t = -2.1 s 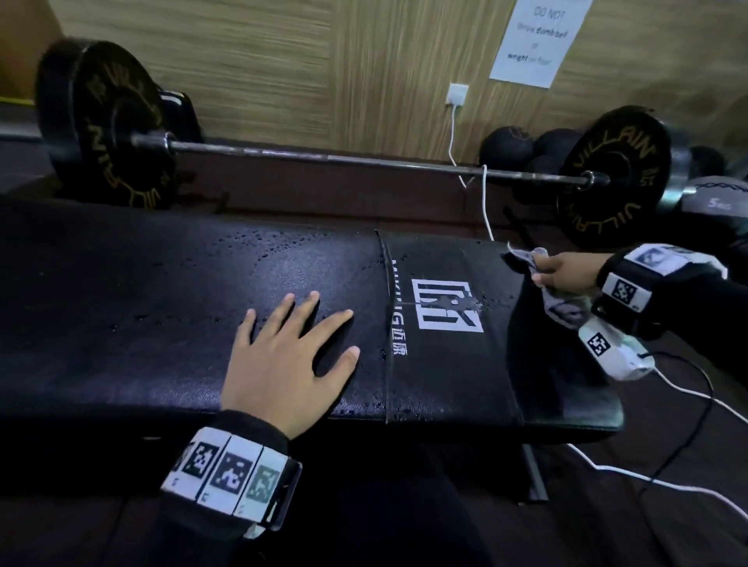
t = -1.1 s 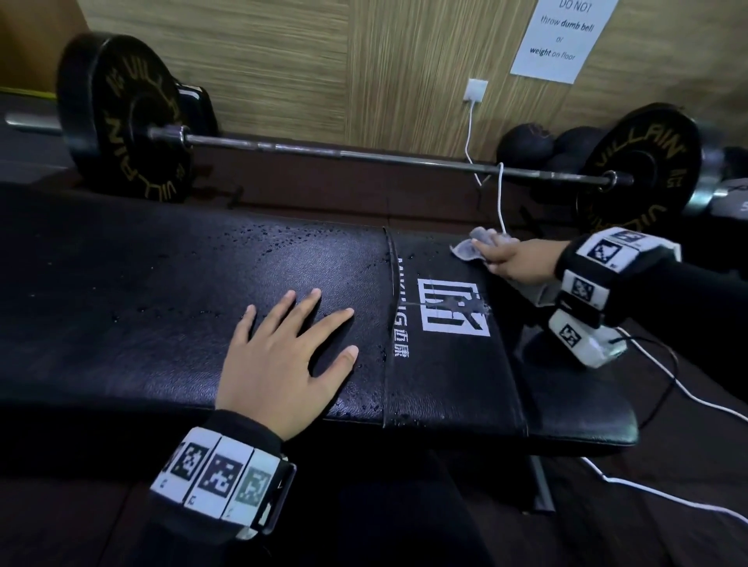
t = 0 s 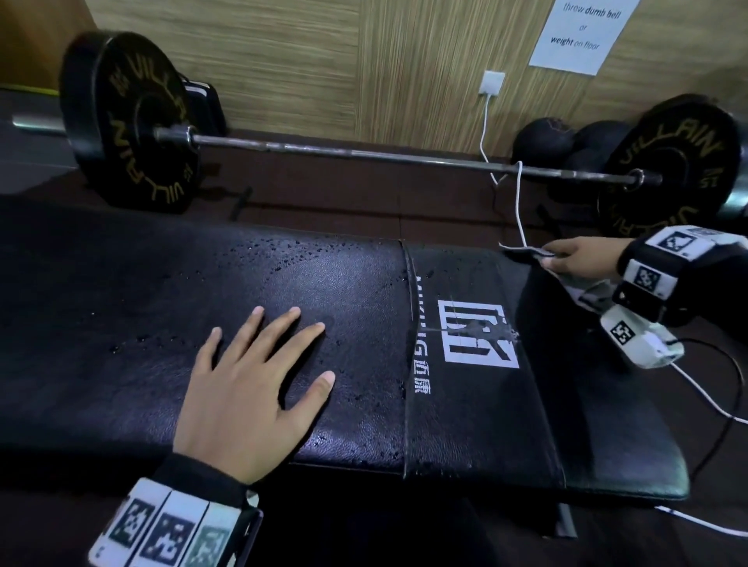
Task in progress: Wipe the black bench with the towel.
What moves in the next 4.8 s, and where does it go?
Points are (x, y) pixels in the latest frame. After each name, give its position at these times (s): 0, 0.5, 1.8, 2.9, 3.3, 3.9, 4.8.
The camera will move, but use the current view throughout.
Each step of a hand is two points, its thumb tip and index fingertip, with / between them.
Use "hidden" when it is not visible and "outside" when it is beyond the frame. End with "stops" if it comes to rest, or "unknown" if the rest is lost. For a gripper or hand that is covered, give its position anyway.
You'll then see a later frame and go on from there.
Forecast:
small grey towel: (566, 274) (436, 253) (454, 259) (407, 298) (458, 381) (296, 381) (289, 411)
left hand: (330, 377)/(322, 335) (328, 379)/(320, 336) (326, 378)/(318, 333) (322, 379)/(314, 332) (284, 394)/(285, 346) (234, 382)/(252, 336) (225, 379)/(247, 335)
right hand: (542, 264)/(544, 268) (416, 241)/(412, 240) (449, 257)/(423, 230) (410, 307)/(379, 274) (463, 423)/(442, 369) (262, 417)/(265, 360) (301, 448)/(275, 392)

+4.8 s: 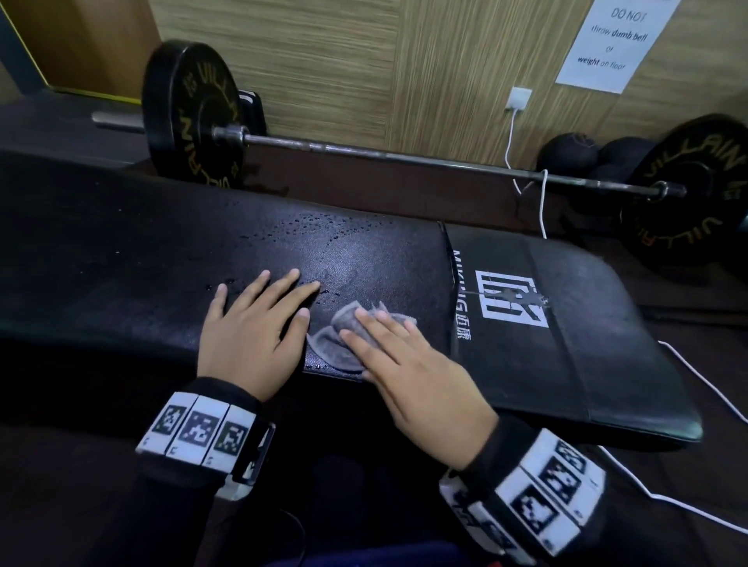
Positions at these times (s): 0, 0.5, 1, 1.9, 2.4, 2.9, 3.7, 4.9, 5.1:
small grey towel: (355, 339) (396, 362) (376, 372) (317, 368) (165, 325) (335, 331) (322, 324) (286, 331) (312, 308)
left hand: (304, 310)/(316, 282) (360, 323)/(346, 288) (398, 365)/(337, 323) (357, 347)/(248, 368) (195, 309)/(96, 308) (351, 324)/(348, 289) (338, 327)/(341, 294) (213, 286)/(221, 260) (214, 291)/(223, 264)
right hand: (365, 368)/(343, 324) (408, 328)/(401, 289) (446, 330)/(442, 303) (447, 328)/(443, 305) (400, 328)/(405, 300) (400, 331)/(406, 301) (399, 332)/(402, 300) (313, 334)/(254, 314) (327, 305)/(283, 295)

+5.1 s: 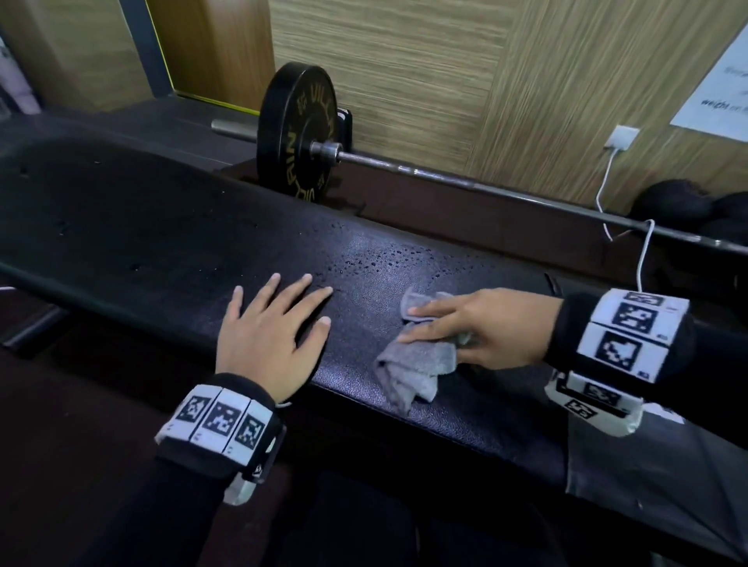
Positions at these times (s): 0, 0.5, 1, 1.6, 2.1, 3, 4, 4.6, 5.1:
small grey towel: (418, 353) (389, 263) (456, 297) (469, 262) (421, 252) (442, 251) (331, 218) (311, 206) (382, 256)
left hand: (326, 319)/(331, 290) (322, 322)/(329, 294) (322, 322)/(328, 292) (323, 321)/(328, 294) (252, 273)/(242, 243) (262, 270)/(234, 242) (264, 262)/(232, 242) (261, 273)/(231, 240) (260, 272)/(231, 242)
right hand: (435, 353)/(392, 335) (409, 262)/(375, 245) (472, 302)/(442, 278) (473, 263)/(460, 246) (432, 254)/(419, 232) (446, 245)/(446, 255) (343, 217)/(338, 214) (320, 219)/(314, 198) (407, 285)/(371, 243)

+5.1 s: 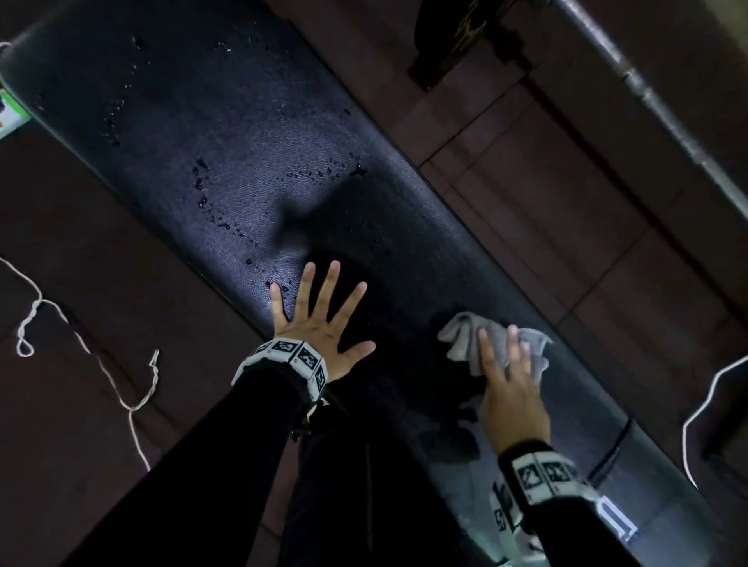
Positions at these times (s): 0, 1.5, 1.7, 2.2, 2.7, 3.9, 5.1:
small grey towel: (493, 345) (449, 341) (403, 327) (409, 316) (285, 340) (321, 371) (169, 207)
left hand: (376, 340)/(359, 278) (375, 339)/(361, 279) (362, 324)/(359, 278) (441, 328)/(411, 278) (307, 334)/(270, 307) (322, 358)/(276, 350) (154, 184)/(98, 172)
right hand: (496, 388)/(491, 331) (438, 388)/(453, 334) (396, 374)/(402, 321) (485, 322)/(515, 293) (482, 323)/(516, 294) (433, 268)/(488, 242) (428, 267)/(487, 239)

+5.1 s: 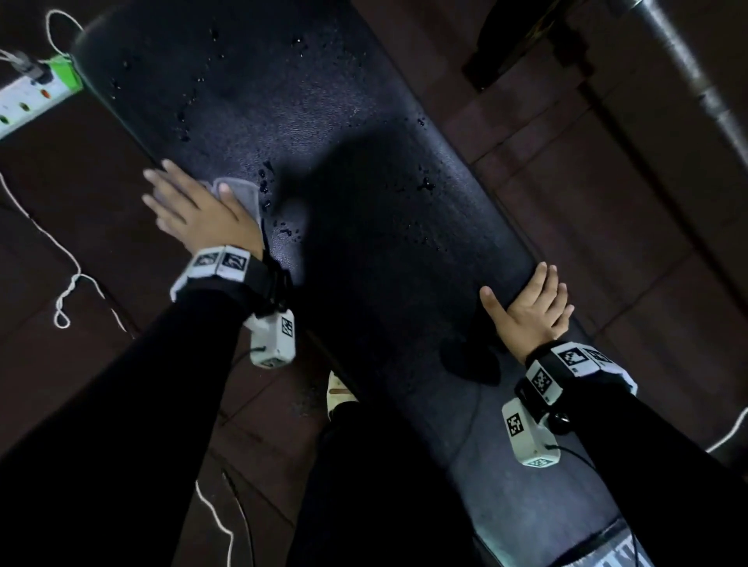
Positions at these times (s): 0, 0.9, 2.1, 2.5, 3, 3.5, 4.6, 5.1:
small grey towel: (227, 206) (228, 207) (338, 279) (333, 233) (459, 241) (398, 175) (472, 191) (468, 172)
left hand: (219, 185)/(164, 168) (267, 212)/(233, 173) (261, 206)/(241, 160) (243, 180)/(224, 131) (239, 173)/(223, 128) (241, 172)/(224, 126) (174, 117)/(130, 53) (165, 69)/(115, 39)
right hand: (480, 287)/(543, 263) (479, 289)/(540, 263) (420, 284)/(459, 246) (301, 260)/(299, 217) (429, 253)/(446, 220) (363, 191)/(378, 146) (469, 179)/(480, 172) (446, 175)/(468, 150)

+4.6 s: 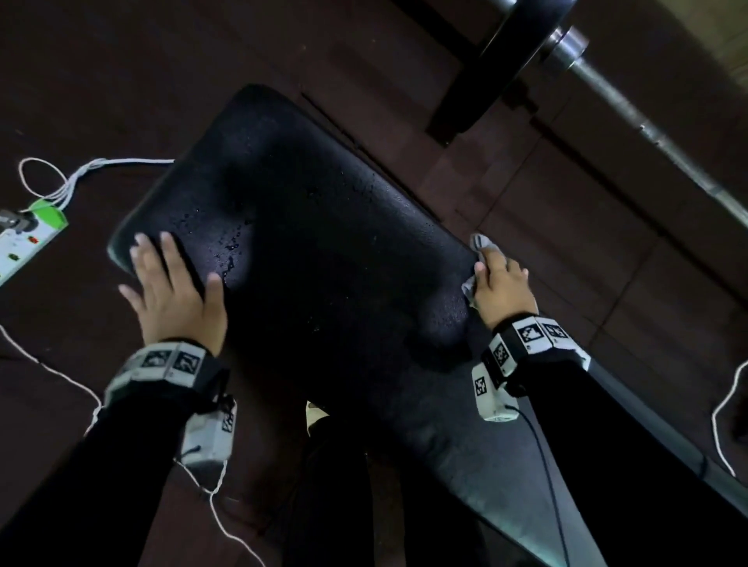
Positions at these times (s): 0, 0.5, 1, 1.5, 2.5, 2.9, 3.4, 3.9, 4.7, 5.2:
small grey towel: (482, 267) (476, 255) (371, 167) (302, 117) (275, 172) (354, 197) (308, 235) (308, 248) (288, 284) (159, 233)
left hand: (215, 281)/(167, 239) (204, 248)/(147, 227) (202, 246)/(150, 226) (192, 244)/(132, 220) (194, 244)/(144, 223) (194, 246)/(142, 220) (203, 249)/(147, 223) (347, 253)/(266, 215) (308, 293)/(259, 267) (183, 229)/(145, 195)
right hand: (482, 266)/(486, 253) (463, 269)/(474, 240) (354, 173)/(359, 139) (296, 135)/(283, 97) (269, 200)/(231, 161) (348, 225)/(321, 195) (297, 265)/(266, 227) (377, 248)/(425, 206) (387, 243)/(425, 202) (385, 239)/(426, 203)

